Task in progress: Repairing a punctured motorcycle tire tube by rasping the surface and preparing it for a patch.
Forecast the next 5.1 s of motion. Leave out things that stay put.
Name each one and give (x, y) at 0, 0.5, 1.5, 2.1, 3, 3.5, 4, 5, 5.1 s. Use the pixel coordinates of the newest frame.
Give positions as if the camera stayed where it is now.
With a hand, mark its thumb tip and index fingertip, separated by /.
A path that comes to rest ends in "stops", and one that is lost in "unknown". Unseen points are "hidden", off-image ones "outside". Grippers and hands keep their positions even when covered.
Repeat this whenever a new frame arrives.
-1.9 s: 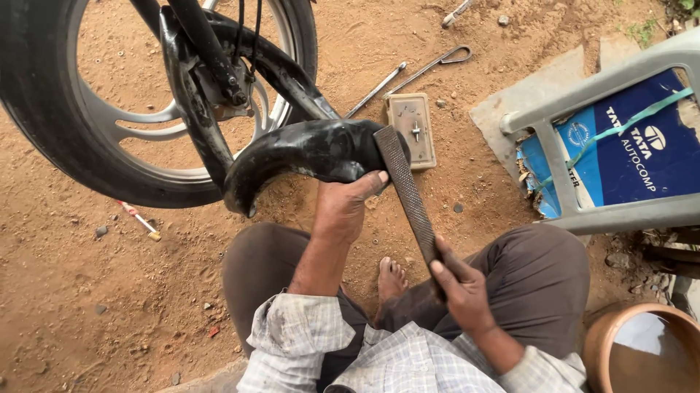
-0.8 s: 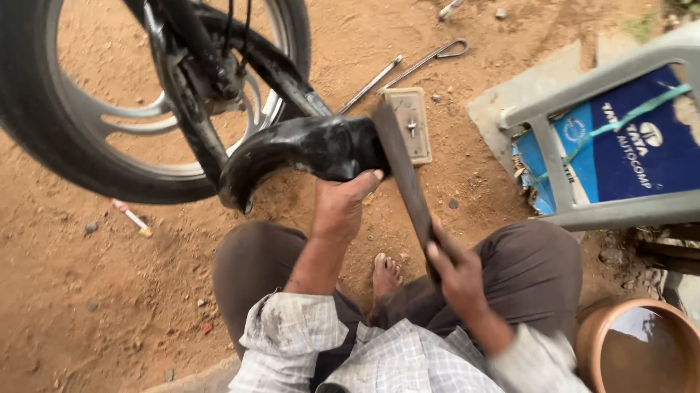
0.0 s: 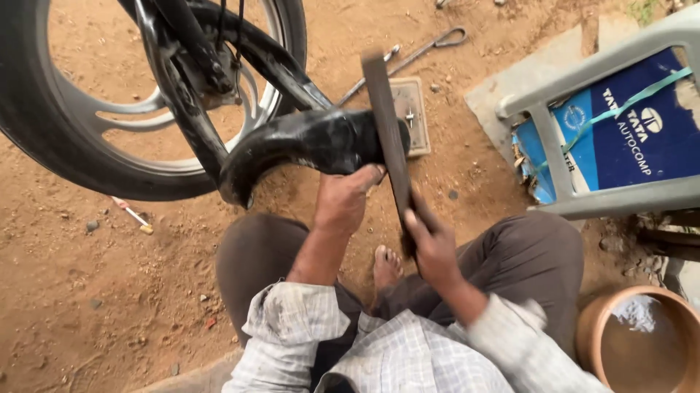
black rubber inner tube: (297, 138) (297, 142) (292, 142) (292, 144) (301, 140) (298, 141) (294, 140) (314, 141) (315, 139)
long flat metal rasp: (393, 153) (409, 202) (411, 132) (413, 136) (388, 149) (398, 189) (402, 203) (422, 93) (419, 167)
left hand: (381, 172)/(377, 145) (381, 175)/(376, 143) (378, 175)/(369, 146) (374, 170)/(362, 134) (376, 169)/(371, 139) (375, 174)/(369, 151) (371, 174)/(364, 148) (383, 178)/(381, 151) (381, 177)/(378, 149)
right hand: (411, 219)/(415, 191) (424, 251)/(426, 225) (427, 205)/(429, 176) (427, 207)/(431, 181) (402, 206)/(405, 181) (411, 238)/(412, 213) (419, 241)/(420, 215) (426, 181)/(431, 154) (434, 220)/(436, 195)

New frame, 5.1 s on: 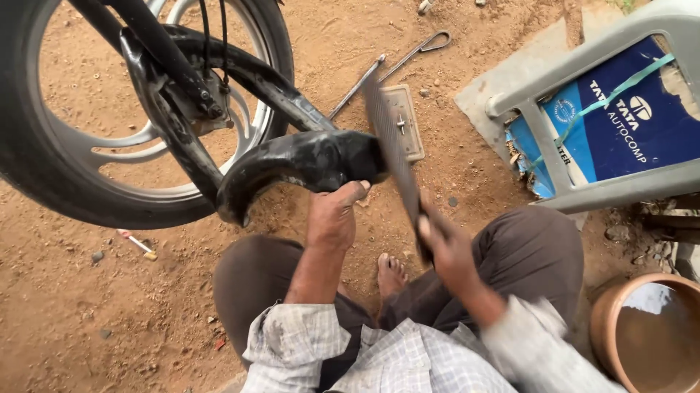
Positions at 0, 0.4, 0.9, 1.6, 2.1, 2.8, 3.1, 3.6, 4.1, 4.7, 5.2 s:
black rubber inner tube: (291, 157) (290, 158) (279, 160) (279, 158) (282, 158) (278, 160) (276, 158) (273, 154) (272, 159) (263, 179) (289, 189)
long flat metal rasp: (400, 170) (383, 104) (372, 130) (393, 180) (375, 100) (380, 166) (358, 137) (374, 179) (386, 198) (370, 110) (337, 137)
left hand: (361, 186)/(356, 159) (366, 184)/(361, 159) (363, 183)/(356, 155) (353, 173)/(343, 148) (355, 177)/(345, 152) (350, 175)/(338, 148) (351, 174)/(346, 151) (351, 176)/(344, 154) (345, 177)/(336, 154) (295, 184)/(300, 163) (286, 192)/(301, 189)
right hand: (421, 222)/(421, 196) (397, 177)/(402, 148) (390, 198)/(392, 169) (423, 240)/(419, 211) (398, 188)/(398, 156) (404, 229)/(403, 197) (386, 211)/(387, 180) (395, 238)/(397, 206) (408, 239)/(408, 211) (367, 170)/(361, 160) (349, 181)/(344, 193)

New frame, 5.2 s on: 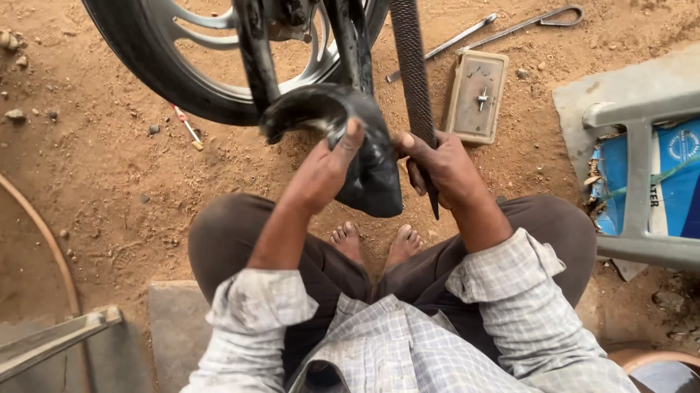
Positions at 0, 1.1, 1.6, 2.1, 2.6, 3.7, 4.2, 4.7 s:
black rubber inner tube: (348, 122) (357, 114) (319, 113) (326, 131) (339, 138) (349, 134) (348, 125) (327, 120)
long flat metal rasp: (416, 87) (470, 97) (465, 104) (370, 66) (395, 66) (410, 64) (436, 79) (385, 167)
left hand: (344, 121)/(358, 130) (318, 155)/(362, 144) (278, 132)/(293, 126) (304, 144)/(317, 140) (308, 141)/(327, 140) (363, 165)/(353, 131) (365, 159)/(353, 129) (352, 150)/(338, 122)
right hand: (409, 137)/(399, 149) (421, 118)/(409, 120) (411, 149)/(404, 149) (367, 128)/(365, 118) (382, 123)/(385, 123) (392, 122)/(395, 121) (443, 140)/(435, 143) (410, 221)/(401, 203)

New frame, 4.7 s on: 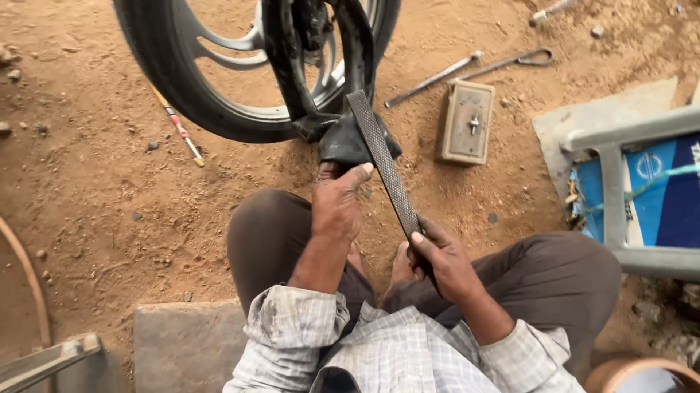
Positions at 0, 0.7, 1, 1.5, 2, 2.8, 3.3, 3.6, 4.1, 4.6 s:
black rubber inner tube: (345, 140) (344, 142) (340, 137) (333, 135) (334, 142) (341, 187) (314, 210) (310, 205) (314, 207) (358, 173)
long flat metal rasp: (394, 186) (410, 205) (411, 212) (406, 212) (383, 186) (397, 161) (397, 162) (398, 161) stops
left hand: (367, 168)/(354, 142) (366, 176)/(352, 154) (360, 169)/(346, 149) (354, 164)/(339, 146) (360, 169)/(350, 152) (281, 154)/(266, 141) (263, 203)/(238, 212) (273, 204)/(267, 198) (285, 201)/(279, 201) (381, 141)/(363, 141)
right hand: (418, 237)/(409, 220) (440, 262)/(438, 228) (444, 272)/(439, 239) (440, 272)/(434, 239) (409, 247)/(408, 215) (380, 207)/(389, 213) (385, 208)/(386, 208) (386, 207)/(388, 207) (388, 202)/(381, 194) (389, 199)/(396, 171)

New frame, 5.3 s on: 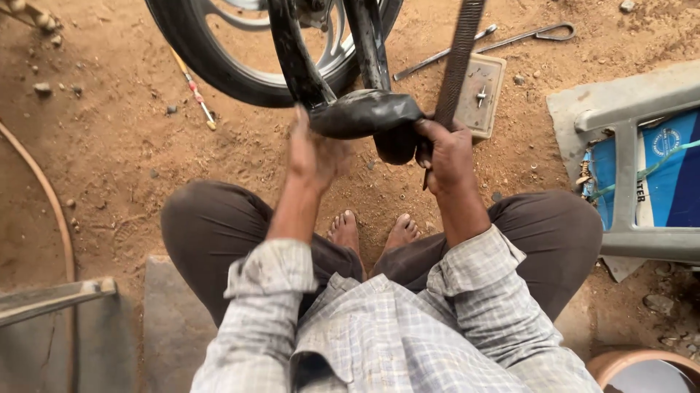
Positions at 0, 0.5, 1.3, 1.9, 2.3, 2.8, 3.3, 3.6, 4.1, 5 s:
black rubber inner tube: (363, 114) (400, 115) (402, 118) (351, 106) (348, 122) (347, 142) (357, 149) (358, 156) (343, 144) (364, 136)
long flat metal rasp: (454, 76) (464, 88) (467, 122) (461, 123) (460, 74) (380, 67) (395, 73) (387, 83) (393, 81) (419, 75)
left hand: (291, 102)/(316, 115) (419, 9)/(434, 4) (360, 155)/(407, 157) (323, 132)/(324, 122) (329, 144)/(331, 133) (327, 144)/(325, 139) (295, 125)/(326, 130) (292, 139)/(327, 128) (264, 119)/(285, 122) (343, 148)/(363, 151)
right hand: (420, 123)/(419, 127) (425, 138)/(426, 151) (437, 131)/(427, 136) (434, 134)/(426, 137) (415, 127)/(411, 116) (380, 147)/(376, 140) (388, 147)/(390, 153) (391, 153)/(392, 157) (394, 155)/(395, 155) (398, 135)/(402, 140)

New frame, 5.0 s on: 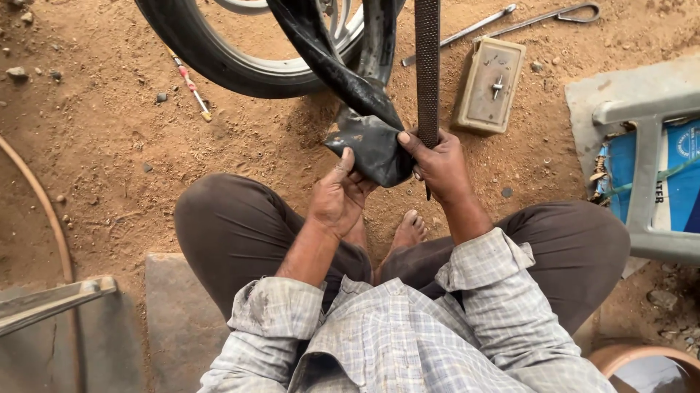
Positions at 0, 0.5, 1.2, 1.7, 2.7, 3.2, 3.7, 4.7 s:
black rubber inner tube: (366, 136) (364, 130) (370, 129) (366, 116) (374, 125) (361, 116) (341, 110) (336, 99)
long flat metal rasp: (428, 71) (419, 74) (427, 50) (406, 41) (431, 57) (417, 72) (386, 132) (395, 190)
left hand: (344, 150)/(365, 152) (366, 163)/(366, 147) (344, 145)/(362, 141) (350, 143)/(360, 141) (384, 172)/(380, 147) (376, 162)/(367, 142) (366, 152)/(360, 138) (356, 147)/(351, 132)
right hand: (404, 137)/(407, 140) (398, 134)/(401, 136) (407, 124)/(406, 131) (398, 125)/(397, 125) (405, 123)/(410, 128) (414, 135)/(418, 133) (406, 197)/(408, 177) (419, 237)/(422, 204)

